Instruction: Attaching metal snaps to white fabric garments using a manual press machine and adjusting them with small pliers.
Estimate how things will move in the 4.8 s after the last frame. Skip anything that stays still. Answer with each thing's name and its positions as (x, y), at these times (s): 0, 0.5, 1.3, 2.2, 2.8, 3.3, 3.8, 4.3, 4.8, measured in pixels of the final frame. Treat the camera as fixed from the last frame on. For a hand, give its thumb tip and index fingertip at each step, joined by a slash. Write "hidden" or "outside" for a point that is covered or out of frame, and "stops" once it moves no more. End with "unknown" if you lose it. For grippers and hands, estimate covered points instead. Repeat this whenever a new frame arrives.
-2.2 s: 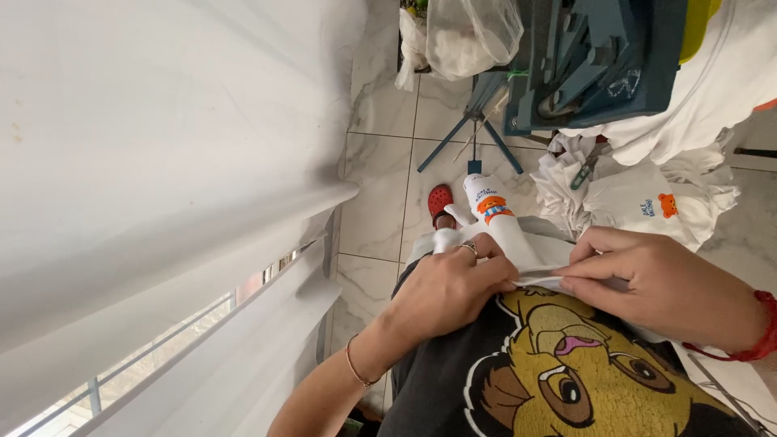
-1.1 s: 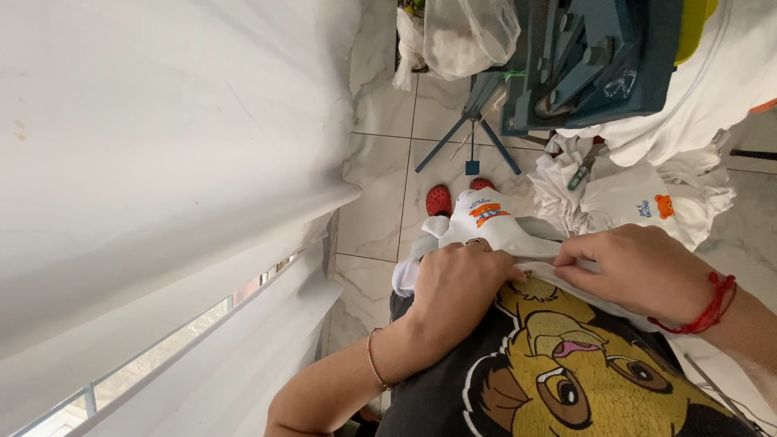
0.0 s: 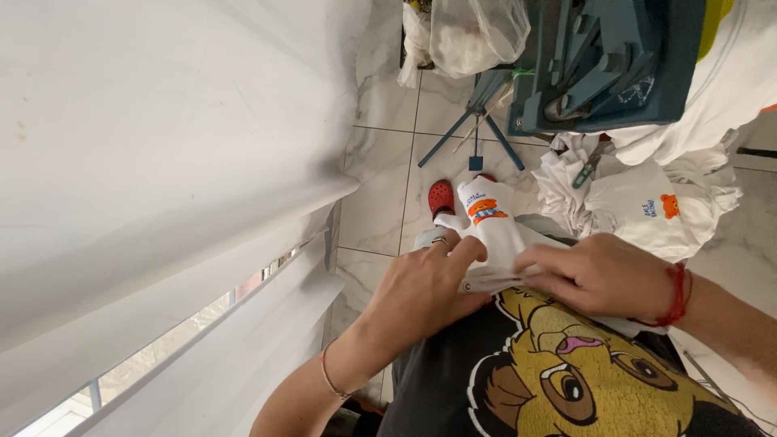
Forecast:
white baby bodysuit with orange and blue print: (500, 245) (478, 246) (487, 245) (496, 228) (515, 207) (514, 150) (518, 141) (520, 155) (538, 222)
left hand: (486, 297)/(473, 257) (431, 320)/(418, 293) (448, 346)/(432, 331) (494, 264)/(479, 262) (501, 189)/(505, 191) (509, 119)/(505, 121) (510, 121)/(503, 124) (513, 127)/(506, 126) (538, 222)/(531, 216)
right hand: (531, 284)/(516, 274) (530, 294)/(483, 281) (529, 287)/(507, 274) (521, 267)/(511, 262) (530, 194)/(521, 194) (542, 109)/(546, 116) (532, 115)/(542, 134) (534, 141)/(539, 144) (541, 200)/(533, 202)

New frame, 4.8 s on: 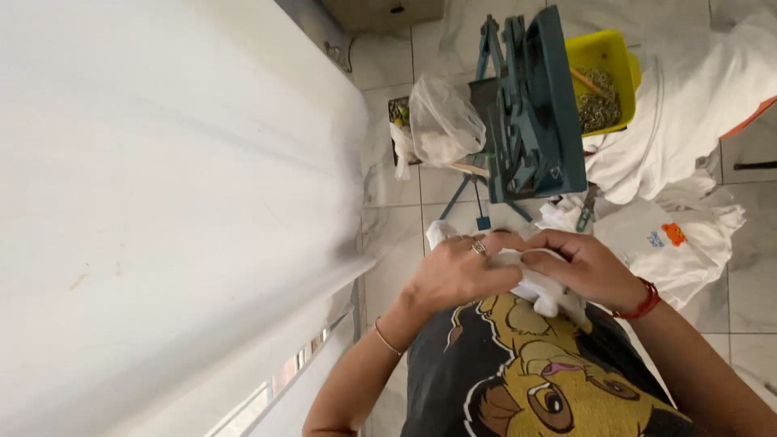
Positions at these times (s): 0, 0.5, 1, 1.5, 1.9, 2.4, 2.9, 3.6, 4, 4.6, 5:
white baby bodysuit with orange and blue print: (524, 277) (561, 243) (550, 229) (553, 234) (532, 242) (544, 245) (549, 252) (543, 253) (535, 252) (529, 250) (531, 246)
left hand: (520, 277)/(514, 273) (564, 263)/(552, 263) (542, 248)/(563, 252) (554, 256)/(552, 251) (517, 261)/(520, 252) (535, 260)/(531, 252) (529, 264)/(525, 260) (525, 265)/(524, 258) (526, 265)/(519, 255) (521, 264)/(517, 255) (514, 257)/(509, 250)
right hand: (526, 257)/(520, 260) (576, 269)/(564, 269) (564, 263)/(565, 258) (544, 70)/(546, 70) (560, 63)/(561, 75) (523, 192)/(517, 176) (579, 103)/(583, 110) (578, 111)/(578, 115) (553, 146)/(551, 143) (524, 194)/(529, 201) (535, 280)/(533, 199)

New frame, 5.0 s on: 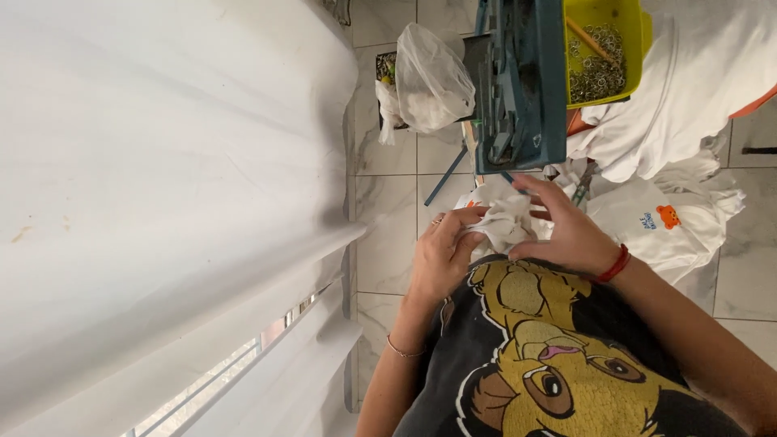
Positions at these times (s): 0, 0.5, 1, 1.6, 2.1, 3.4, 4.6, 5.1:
white baby bodysuit with orange and blue print: (504, 221) (518, 255) (538, 266) (549, 265) (504, 200) (487, 185) (584, 252) (593, 241)
left hand: (485, 231)/(481, 225) (481, 275)/(478, 264) (535, 287)/(513, 291) (538, 265)/(536, 253) (487, 188)/(487, 188) (477, 167)/(473, 169) (578, 247)/(575, 242) (591, 237)/(582, 236)
right hand: (508, 256)/(515, 172) (607, 229)/(588, 226) (641, 255)/(615, 249) (579, 292)/(552, 237) (507, 188)/(511, 189) (500, 215)/(522, 222) (593, 238)/(589, 234) (586, 232)/(586, 222)

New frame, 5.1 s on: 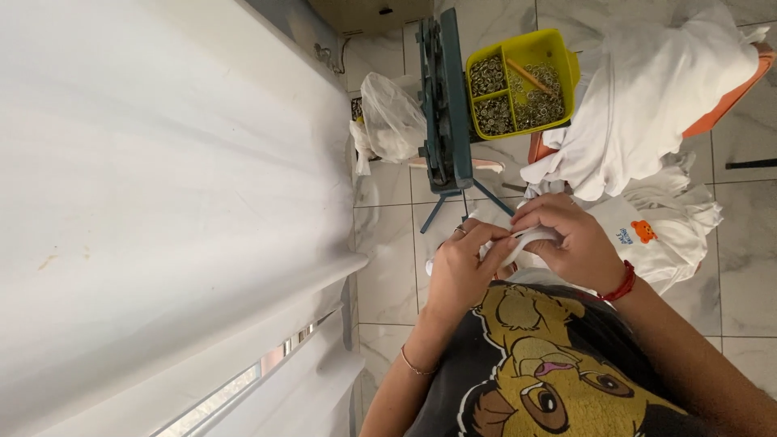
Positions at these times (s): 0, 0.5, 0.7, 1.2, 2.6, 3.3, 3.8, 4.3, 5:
white baby bodysuit with orange and blue print: (520, 245) (509, 233) (507, 227) (505, 224) (482, 213) (487, 213) (479, 207) (470, 213) (471, 217)
left hand: (513, 240)/(508, 241) (505, 223)/(494, 227) (497, 216)/(488, 220) (493, 212)/(486, 216) (485, 222)/(477, 215) (491, 223)/(481, 213) (487, 230)/(474, 221) (481, 233)/(471, 221) (485, 241)/(474, 228)
right hand: (516, 238)/(514, 229) (512, 223)/(507, 217) (503, 224)/(497, 214) (503, 218)/(501, 209) (494, 201)/(485, 203) (495, 217)/(495, 213) (477, 67)/(502, 68) (483, 66)/(499, 82) (451, 193)/(464, 192)

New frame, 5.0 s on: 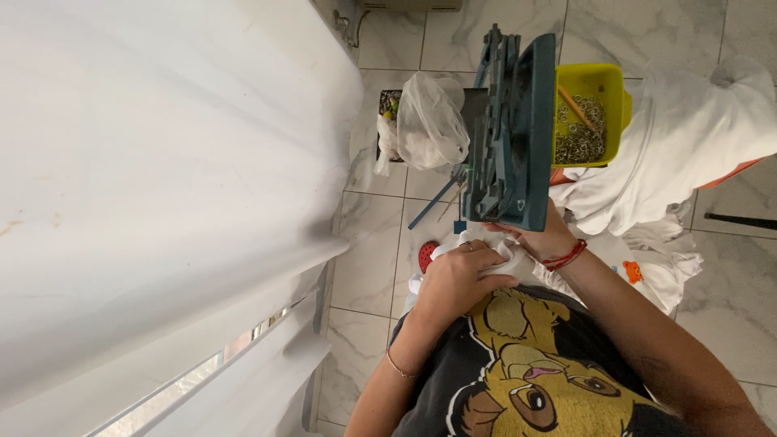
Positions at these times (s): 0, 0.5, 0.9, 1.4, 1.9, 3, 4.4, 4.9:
white baby bodysuit with orange and blue print: (504, 252) (507, 253) (504, 255) (506, 255) (494, 262) (492, 292) (448, 307) (467, 282)
left hand: (517, 282)/(504, 263) (517, 282)/(504, 265) (514, 283)/(501, 266) (516, 283)/(503, 267) (502, 289)/(492, 271) (473, 307)/(488, 276) (445, 309)/(441, 293) (454, 271)/(456, 262)
right hand: (484, 220)/(498, 222) (562, 145)/(561, 136) (564, 138)/(559, 139) (567, 141)/(567, 140) (487, 193)/(508, 210) (528, 318)/(529, 314) (453, 300)/(452, 301) (471, 266)/(467, 268)

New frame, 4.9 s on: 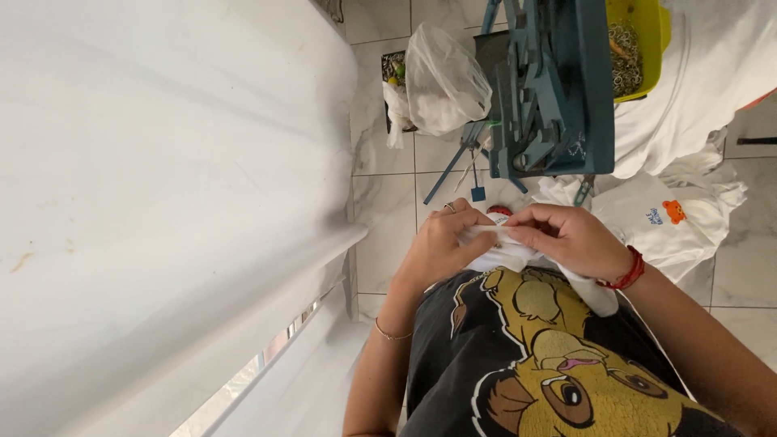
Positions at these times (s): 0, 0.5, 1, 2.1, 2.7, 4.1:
white baby bodysuit with orange and blue print: (510, 249) (504, 192) (503, 192) (539, 235) (655, 235) outside
left hand: (493, 239)/(494, 230) (494, 170)/(487, 172) (492, 170)/(482, 175) (540, 256)/(537, 250) (728, 263)/(703, 258) outside
right hand: (512, 232)/(506, 234) (502, 162)/(508, 157) (510, 183)/(520, 176) (560, 247)/(547, 234) (707, 272)/(706, 250) unknown

